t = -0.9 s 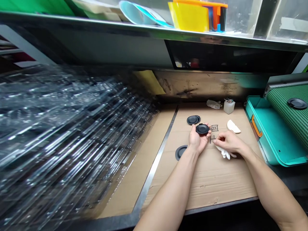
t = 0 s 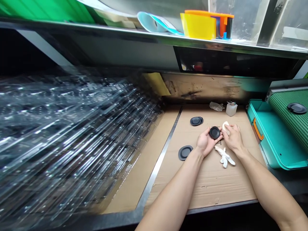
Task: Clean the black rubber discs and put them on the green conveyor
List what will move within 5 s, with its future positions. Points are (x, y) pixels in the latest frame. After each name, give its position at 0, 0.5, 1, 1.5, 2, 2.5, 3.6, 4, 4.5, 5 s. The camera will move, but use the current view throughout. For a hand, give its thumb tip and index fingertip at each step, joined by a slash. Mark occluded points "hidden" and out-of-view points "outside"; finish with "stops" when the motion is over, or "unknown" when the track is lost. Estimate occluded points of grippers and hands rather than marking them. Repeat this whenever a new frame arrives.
black rubber disc: (215, 133) (218, 132) (214, 131) (210, 131) (207, 132) (209, 136) (187, 154) stops
black rubber disc: hidden hidden hidden hidden hidden hidden hidden outside outside (304, 103)
left hand: (210, 127)/(216, 126) (228, 137)/(212, 118) (208, 123)/(213, 123) (204, 126)/(213, 125) (201, 125)/(211, 126) (208, 123)/(214, 129) (190, 165)/(193, 147) (190, 164)/(193, 145) (282, 103)/(281, 101) (307, 104)/(300, 101)
right hand: (224, 131)/(223, 126) (226, 131)/(227, 127) (226, 129)/(226, 125) (223, 130)/(223, 126) (226, 132)/(226, 128) (226, 132)/(227, 128) (225, 133)/(225, 132) (224, 133)/(224, 131) (225, 133)/(224, 129) (227, 132)/(226, 128)

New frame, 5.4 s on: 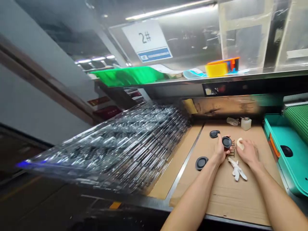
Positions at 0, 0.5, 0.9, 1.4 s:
white cleaning sponge: (240, 143) (227, 145) (233, 139) (236, 138)
left hand: (221, 133)/(230, 136) (226, 137)/(232, 137) stops
right hand: (239, 146)/(239, 142) (227, 148)/(226, 142) (230, 145)/(230, 140) (232, 145)/(232, 141)

